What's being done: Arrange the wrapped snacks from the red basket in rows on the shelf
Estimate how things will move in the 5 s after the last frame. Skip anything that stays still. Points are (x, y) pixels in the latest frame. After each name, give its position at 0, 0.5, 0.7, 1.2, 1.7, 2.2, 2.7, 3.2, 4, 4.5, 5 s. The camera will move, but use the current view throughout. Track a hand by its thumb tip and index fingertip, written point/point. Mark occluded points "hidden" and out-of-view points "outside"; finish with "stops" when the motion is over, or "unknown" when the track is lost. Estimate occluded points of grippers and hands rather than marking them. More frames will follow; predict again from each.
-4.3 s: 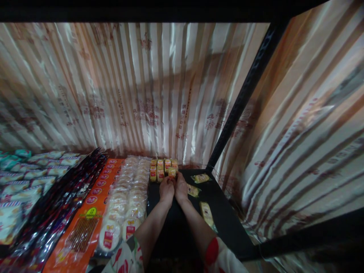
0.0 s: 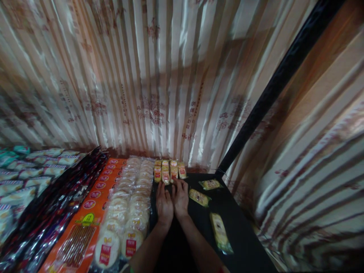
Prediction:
left hand: (165, 191)/(164, 184) (168, 193)/(168, 185) (168, 193)/(168, 185) (173, 193)/(174, 185) (173, 195)/(175, 188) (181, 227)/(185, 217) outside outside outside outside outside
right hand: (175, 187)/(173, 179) (176, 187)/(173, 179) (177, 187)/(174, 179) (184, 180)/(184, 171) (185, 182)/(184, 172) (193, 199)/(195, 188) outside unknown

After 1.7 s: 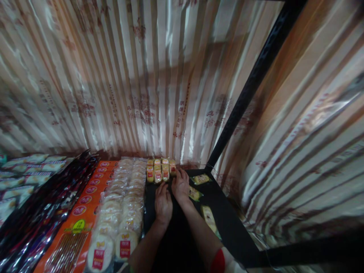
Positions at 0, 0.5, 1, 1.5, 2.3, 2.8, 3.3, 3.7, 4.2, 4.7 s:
yellow wrapped snack with red label: hidden hidden hidden hidden outside outside outside outside outside (162, 272)
left hand: (166, 192)/(168, 185) (174, 222)/(178, 212) outside outside outside outside outside outside outside outside/(163, 267)
right hand: (177, 179)/(176, 170) (185, 195)/(187, 183) outside/(167, 270) unknown

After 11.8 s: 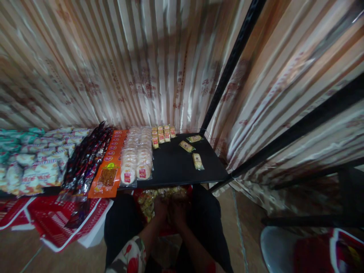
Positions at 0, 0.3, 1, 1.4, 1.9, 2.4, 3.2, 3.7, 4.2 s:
yellow wrapped snack with red label: hidden hidden (172, 206) (174, 202) (173, 182) (170, 168) (168, 154) (167, 145) (163, 140)
right hand: (172, 206)/(169, 202) (170, 206)/(168, 201) (170, 207)/(171, 199) (173, 207)/(175, 199) (175, 189)/(176, 181) (174, 174)/(172, 167) (171, 158)/(170, 154) (169, 150)/(169, 145) (167, 146)/(167, 140)

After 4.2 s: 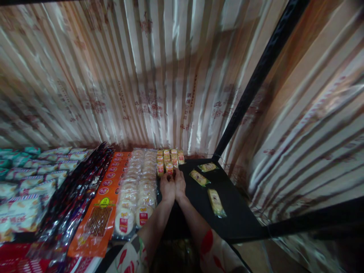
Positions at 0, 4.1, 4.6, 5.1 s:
left hand: (171, 179)/(172, 174) outside outside outside
right hand: (174, 177)/(173, 169) outside/(180, 267) (187, 272)/(185, 264) outside/(192, 270)

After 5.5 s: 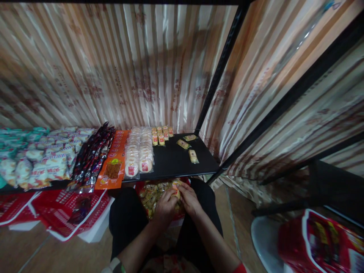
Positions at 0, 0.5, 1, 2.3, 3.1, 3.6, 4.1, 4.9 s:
yellow wrapped snack with red label: (176, 189) (177, 180) (177, 169) (172, 143) (169, 138) stops
left hand: (177, 201)/(182, 200) (176, 190)/(181, 188) (174, 172)/(173, 168) (169, 145)/(171, 145) (166, 143)/(166, 140) (165, 142)/(166, 140) (164, 142)/(165, 140) (168, 147)/(169, 146)
right hand: (178, 185)/(177, 184) (178, 177)/(178, 175) (178, 163)/(179, 160) (173, 147)/(174, 143) (168, 141)/(171, 138) (168, 141)/(170, 137) (168, 141)/(169, 140) (169, 148)/(169, 145)

